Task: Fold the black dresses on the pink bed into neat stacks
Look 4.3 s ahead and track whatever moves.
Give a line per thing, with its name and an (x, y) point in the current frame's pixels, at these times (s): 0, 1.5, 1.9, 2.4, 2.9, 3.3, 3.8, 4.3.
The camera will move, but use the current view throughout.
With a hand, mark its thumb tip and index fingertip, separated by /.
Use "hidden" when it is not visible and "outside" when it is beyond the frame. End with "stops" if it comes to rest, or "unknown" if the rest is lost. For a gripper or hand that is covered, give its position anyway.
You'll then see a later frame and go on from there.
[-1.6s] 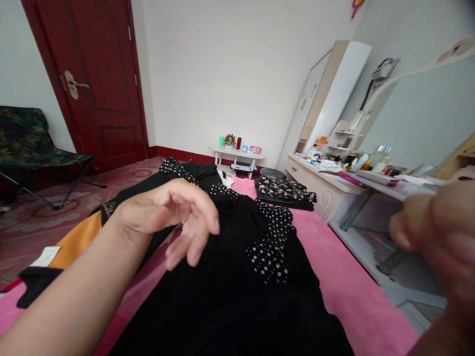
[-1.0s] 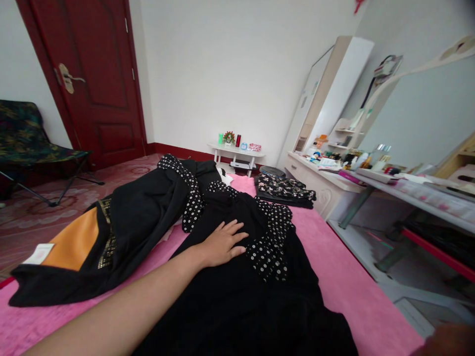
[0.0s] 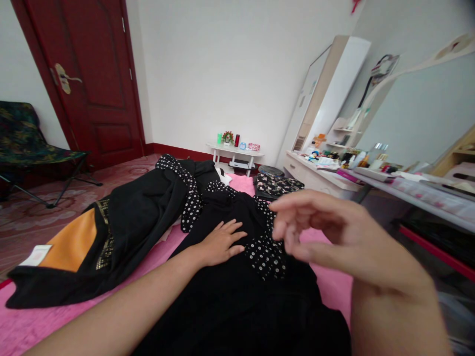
black dress with polka-dot sleeves: (243, 285) (244, 278) (252, 266) (246, 273) (235, 264) (241, 257) (249, 287) (244, 260)

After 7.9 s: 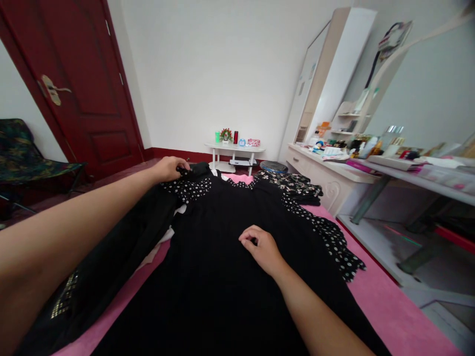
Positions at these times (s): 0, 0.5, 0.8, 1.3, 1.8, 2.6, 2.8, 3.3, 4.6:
black dress with polka-dot sleeves: (232, 265) (235, 266) (235, 266) (250, 261) (248, 258) (249, 258) (248, 270) stops
left hand: (180, 174)/(186, 169) (244, 210)/(246, 196) (225, 204)/(222, 195) (229, 207)/(225, 200) unknown
right hand: (244, 240)/(240, 242) (245, 240)/(240, 241) (246, 242)/(241, 239) (299, 217)/(304, 206) (286, 195)/(282, 187) (255, 197)/(254, 186) (264, 205)/(267, 198) (265, 221)/(273, 213) (273, 238)/(280, 225)

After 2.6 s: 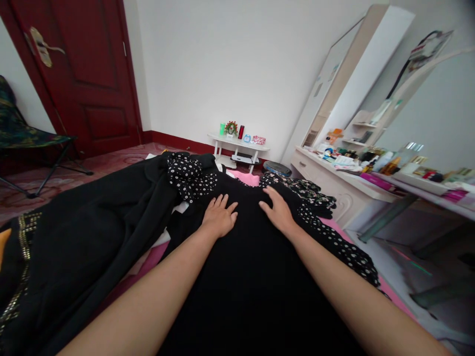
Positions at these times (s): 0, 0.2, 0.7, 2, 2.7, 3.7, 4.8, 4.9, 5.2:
black dress with polka-dot sleeves: (249, 267) (244, 279) (244, 279) (244, 279) (230, 284) (238, 293) (266, 288) (264, 288) (264, 270)
left hand: (237, 212)/(237, 202) (238, 213)/(236, 202) (239, 229)/(233, 213) (222, 246)/(216, 225) (214, 206)/(219, 195) (243, 265)/(257, 228) outside outside outside
right hand: (265, 202)/(265, 189) (274, 212)/(277, 203) (276, 232)/(283, 222) (287, 255)/(292, 239) (265, 245)/(266, 232) (262, 262)/(255, 265) (261, 207)/(272, 192) (261, 208)/(272, 191) (271, 210)/(277, 203)

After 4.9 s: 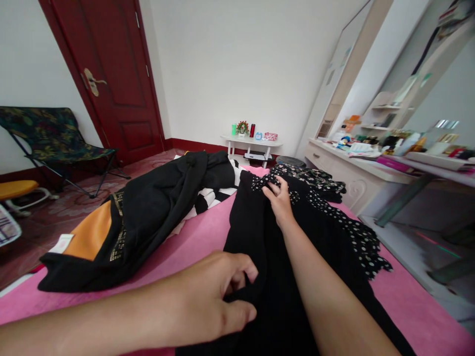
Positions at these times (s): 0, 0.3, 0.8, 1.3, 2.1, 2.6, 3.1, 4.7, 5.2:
black dress with polka-dot sleeves: (276, 262) (277, 251) (278, 250) (273, 245) (270, 235) (268, 239) (277, 271) (281, 258) (282, 255)
left hand: (253, 312)/(256, 287) (291, 334)/(285, 342) (234, 212)/(242, 194) (230, 202)/(235, 192) (237, 199)/(237, 194) (238, 203)/(239, 199) (235, 201)/(238, 197) (272, 226)/(273, 212) unknown
right hand: (265, 188)/(275, 176) (276, 192)/(282, 188) (291, 195)/(303, 194) (300, 188)/(308, 178) (258, 169)/(258, 169) (244, 181)/(246, 172) (246, 211)/(249, 199) (288, 205)/(284, 206) (320, 190)/(321, 192)

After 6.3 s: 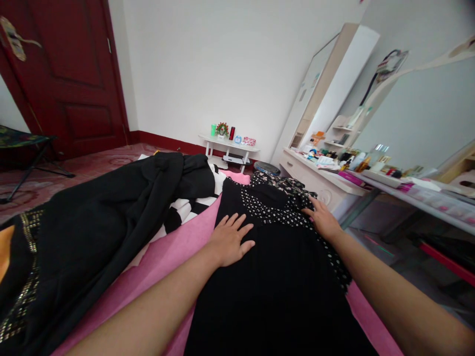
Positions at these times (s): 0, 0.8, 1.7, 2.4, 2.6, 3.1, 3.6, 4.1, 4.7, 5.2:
black dress with polka-dot sleeves: (263, 269) (265, 273) (267, 272) (263, 304) (266, 296) (268, 307) (264, 287) (263, 276) (261, 273) (259, 273)
right hand: (313, 217)/(303, 212) (322, 217)/(310, 202) (323, 198)/(323, 203) (247, 260)/(243, 257) (286, 294)/(265, 275) (303, 312)/(309, 333) (260, 237)/(251, 223) (275, 231)/(265, 233) (269, 235)/(263, 222) (262, 232)/(262, 219)

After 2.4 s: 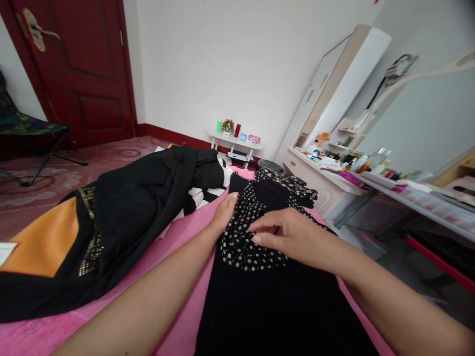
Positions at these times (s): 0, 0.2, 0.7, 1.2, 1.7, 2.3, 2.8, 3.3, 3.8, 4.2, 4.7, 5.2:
black dress with polka-dot sleeves: (267, 272) (268, 272) (270, 277) (267, 264) (265, 257) (264, 256) (261, 256) (267, 274) (267, 274) (266, 275) (259, 262) (259, 262)
left hand: (236, 194)/(240, 193) (234, 194)/(236, 194) (243, 204)/(237, 196) (236, 213)/(241, 198) (247, 194)/(246, 192) (249, 183)/(246, 184) (244, 184)/(244, 183) (236, 210)/(242, 198) (225, 304)/(260, 286) (238, 332)/(278, 345) (255, 219)/(264, 215) (251, 192)/(248, 185)
right hand: (259, 230)/(254, 230) (286, 263)/(270, 249) (300, 268)/(304, 281) (265, 222)/(257, 211) (278, 219)/(269, 220) (273, 222)/(267, 211) (267, 220)/(267, 209) (267, 218)/(266, 211) (278, 262)/(264, 235) (296, 288)/(273, 282) (263, 219)/(257, 201) (251, 199)/(252, 191)

